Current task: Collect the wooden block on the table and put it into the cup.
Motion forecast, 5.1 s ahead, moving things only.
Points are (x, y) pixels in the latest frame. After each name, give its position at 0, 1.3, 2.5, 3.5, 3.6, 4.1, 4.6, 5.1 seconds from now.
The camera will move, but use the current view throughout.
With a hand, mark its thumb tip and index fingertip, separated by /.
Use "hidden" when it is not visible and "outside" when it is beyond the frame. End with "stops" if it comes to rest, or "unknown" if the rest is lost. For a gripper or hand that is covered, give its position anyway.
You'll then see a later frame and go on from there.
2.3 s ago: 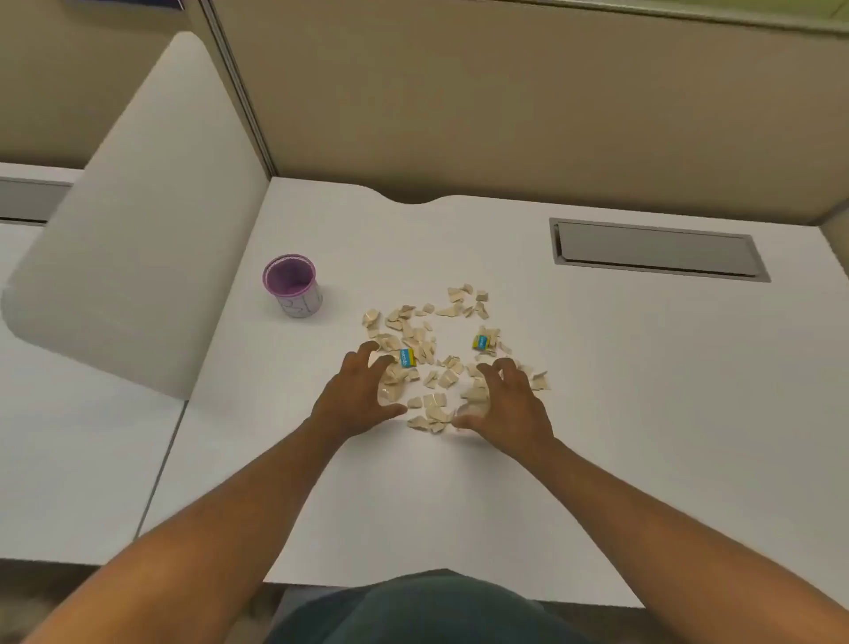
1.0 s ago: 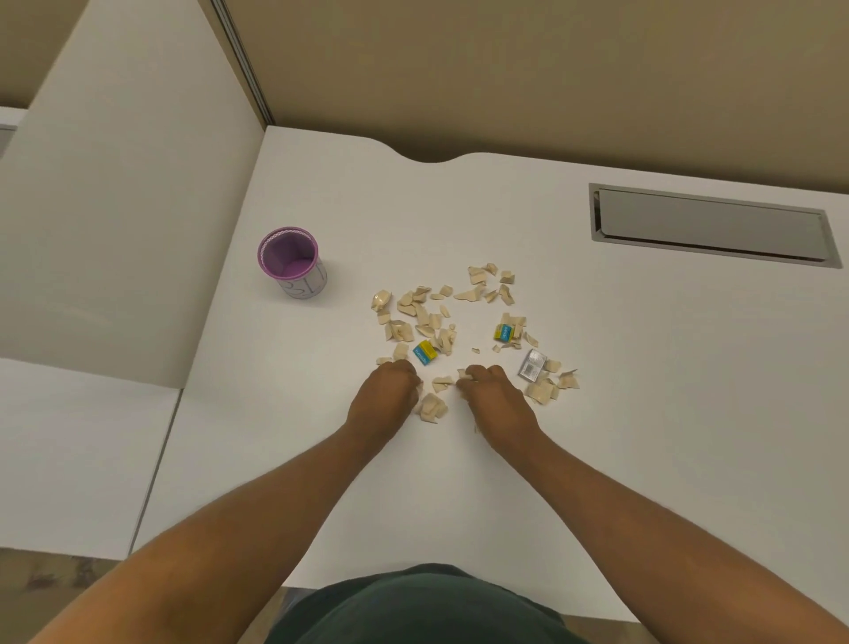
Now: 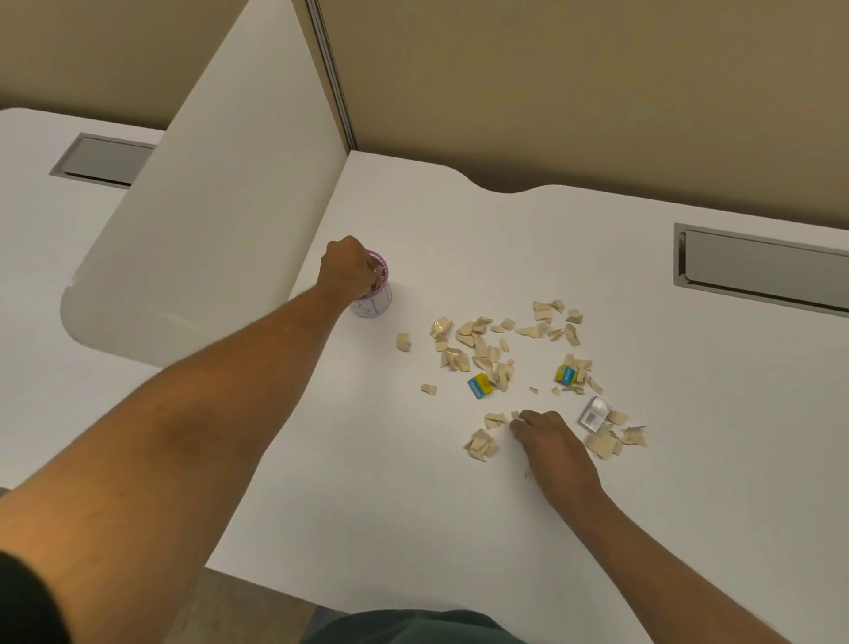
handful of wooden pieces: (375, 272) (350, 287) hidden hidden hidden hidden hidden hidden
handful of wooden pieces: (520, 420) (411, 292) (366, 284) (366, 284) (366, 284) (366, 284) (366, 284) hidden
handful of wooden pieces: (471, 345) (471, 345) hidden (504, 368) (499, 350) (506, 384) (480, 342) (359, 282)
left hand: (373, 270)/(363, 269) (414, 432)/(391, 367) (413, 441)/(389, 365) stops
right hand: (546, 461)/(516, 428) (403, 290)/(398, 289) (409, 329)/(403, 324) (504, 339)/(509, 309) (491, 362)/(490, 332) (519, 400)/(502, 382) (476, 345)/(461, 337) (367, 288)/(352, 287)

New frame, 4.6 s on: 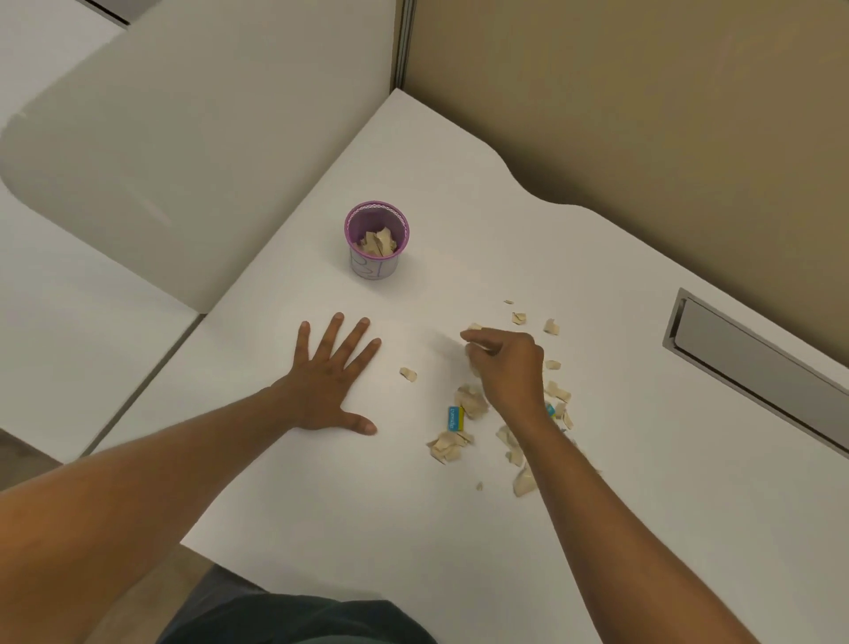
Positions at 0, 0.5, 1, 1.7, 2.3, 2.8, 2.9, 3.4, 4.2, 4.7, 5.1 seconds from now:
handful of wooden pieces: (476, 343) (367, 236) (379, 237) stops
handful of wooden pieces: hidden hidden hidden hidden hidden (442, 472) (442, 472) (465, 499) (441, 468) (439, 468) (438, 444)
handful of wooden pieces: (471, 400) (471, 400) (471, 400) (471, 400) (478, 426) (485, 449) (496, 449) (498, 453) (497, 473) (494, 468) (492, 466)
left hand: (378, 426)/(373, 334) (378, 423)/(373, 335) (378, 423)/(373, 334) (378, 423)/(373, 335) (379, 426)/(374, 336) (415, 455)/(421, 406) (421, 468)/(426, 420) (467, 505)/(457, 423) (441, 494)/(450, 433) (424, 461)/(429, 458) (425, 439)/(433, 432)
right hand: (478, 347)/(465, 334) (380, 248)/(363, 240) (395, 233)/(380, 218) (423, 246)/(392, 245) (455, 383)/(456, 364) (483, 471)/(498, 437) (495, 478)/(525, 448) (480, 490)/(523, 441) (470, 499)/(501, 447) (473, 500)/(491, 462) (499, 504)/(489, 476)

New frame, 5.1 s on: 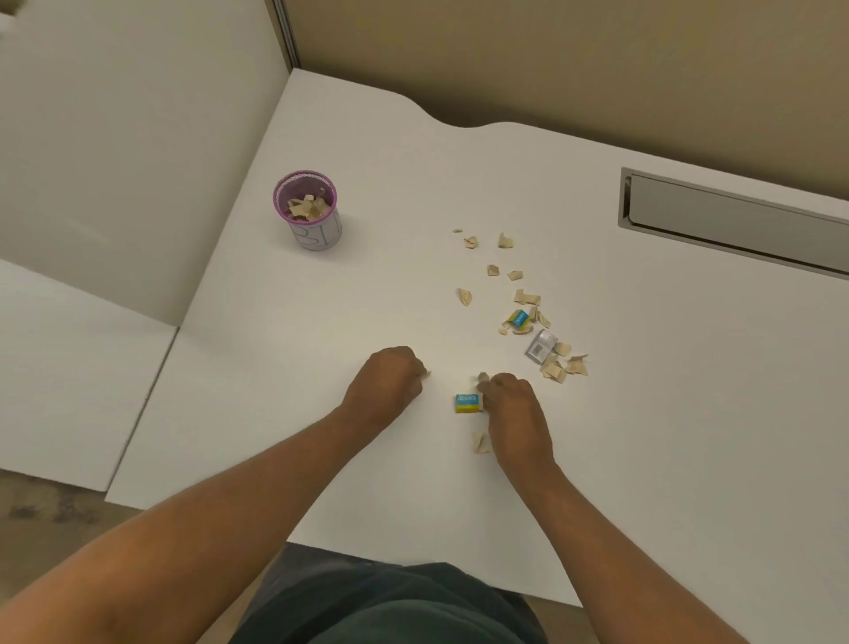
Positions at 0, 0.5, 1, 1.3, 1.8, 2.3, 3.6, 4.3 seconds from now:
handful of wooden pieces: (423, 373) (318, 198) (304, 198) (294, 198) hidden hidden hidden hidden
handful of wooden pieces: (484, 382) (485, 380) (498, 371) (420, 290) (289, 201) (294, 201) (309, 198) (309, 198)
left hand: (410, 373)/(419, 368) (306, 198)/(307, 199) (316, 216)/(321, 210) (373, 369)/(350, 314) (378, 408)/(348, 315) stops
right hand: (497, 411)/(482, 390) (500, 412)/(484, 397) (504, 375)/(490, 363) (427, 290)/(408, 282) (305, 199)/(295, 206) (303, 198)/(290, 192) (428, 265)/(450, 234) (530, 333)/(512, 321)

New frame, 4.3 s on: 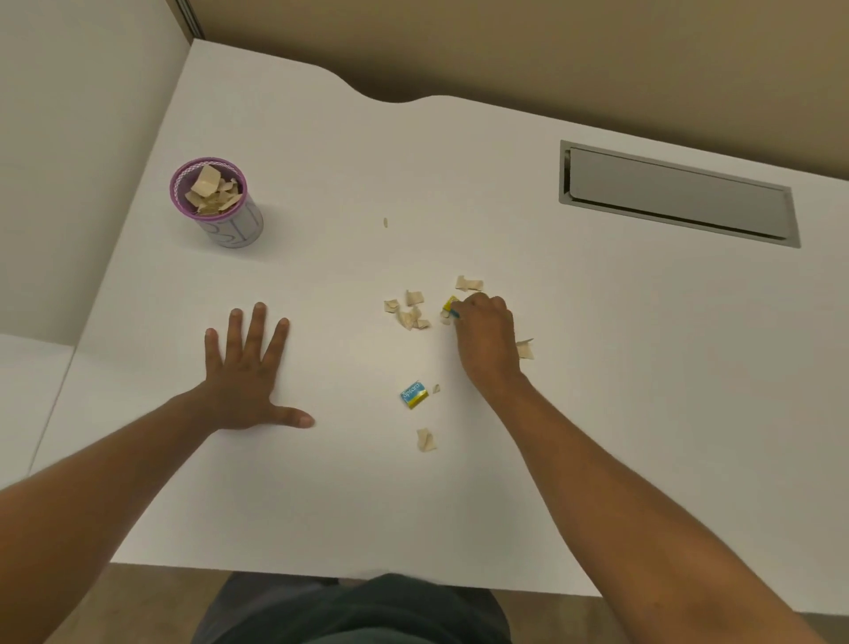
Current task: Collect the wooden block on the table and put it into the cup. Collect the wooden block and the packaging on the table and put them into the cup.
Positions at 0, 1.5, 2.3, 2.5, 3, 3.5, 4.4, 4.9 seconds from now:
blue and yellow packaging: (452, 308) (408, 277) stops
handful of wooden pieces: (407, 312) (406, 324) (401, 348) (401, 351) (405, 348) (390, 348) (233, 190) (227, 190)
handful of wooden pieces: hidden (434, 331) (428, 344) (430, 351) (417, 350) (434, 356) stops
left hand: (318, 416)/(276, 316) (373, 343)/(387, 309) (382, 356)/(391, 319) (390, 386)/(398, 319) (392, 355)/(403, 336) (380, 345)/(378, 344) (223, 194)/(206, 184) (211, 187)/(214, 179)
right hand: (473, 322)/(455, 310) (493, 341)/(490, 307) (442, 355)/(449, 320) (428, 370)/(451, 327) (428, 359)/(411, 325) (444, 360)/(426, 346) stops

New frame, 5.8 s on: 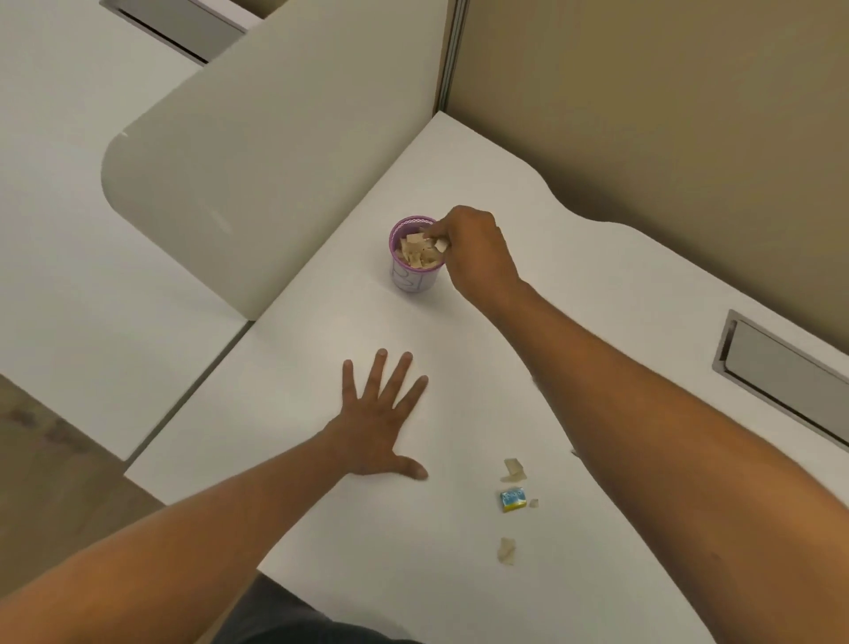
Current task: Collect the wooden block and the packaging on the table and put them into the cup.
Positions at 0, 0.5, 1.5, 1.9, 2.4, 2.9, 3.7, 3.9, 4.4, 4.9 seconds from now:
blue and yellow packaging: (512, 499) (512, 499) (518, 522) (508, 444) (493, 326) (461, 297) (421, 260) stops
handful of wooden pieces: (439, 243) (410, 246) (421, 249) (421, 249) (421, 249) hidden hidden hidden hidden hidden
tiny wooden chip: (533, 503) (533, 503) (533, 503) (533, 503) (533, 503) (533, 503) (533, 503) (538, 501) (551, 496) (583, 445)
left hand: (430, 470)/(419, 375) (429, 468)/(418, 372) (435, 479)/(423, 376) (432, 475)/(422, 373) (433, 474)/(420, 374) (428, 471)/(419, 372) (433, 472)/(419, 373) (433, 475)/(418, 374) (432, 471)/(420, 372) (535, 407)/(535, 380)
right hand: (445, 243)/(436, 238) (424, 249)/(420, 240) (517, 555)/(504, 516) (516, 536)/(501, 550) (485, 335)/(488, 310) (424, 257)/(417, 251) (548, 443)/(550, 442) (540, 545)/(552, 518) (560, 525)/(556, 509) (590, 443)/(602, 443)

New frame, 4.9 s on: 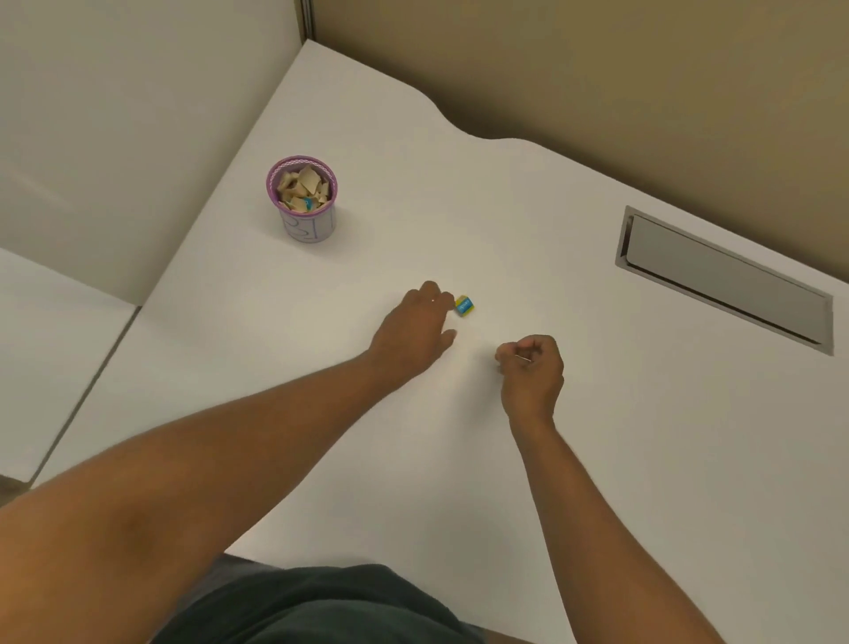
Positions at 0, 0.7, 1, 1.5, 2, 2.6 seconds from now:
blue and yellow packaging: (463, 305) (304, 179) (280, 191) stops
white barcode packaging: (515, 363) (515, 363) (514, 363) (513, 364) (512, 364) (320, 180)
tiny wooden chip: (501, 356) (430, 341) (358, 215) (355, 183) hidden hidden
left hand: (453, 331)/(450, 305) (304, 185)/(305, 170) (291, 192)/(286, 173) (318, 299)/(312, 278) (352, 357)/(345, 299) (352, 357)/(344, 299)
right hand: (507, 353)/(517, 349) (431, 337)/(439, 334) (364, 214)/(368, 207) (367, 185)/(356, 181) (504, 396)/(506, 359) (311, 190)/(326, 186)

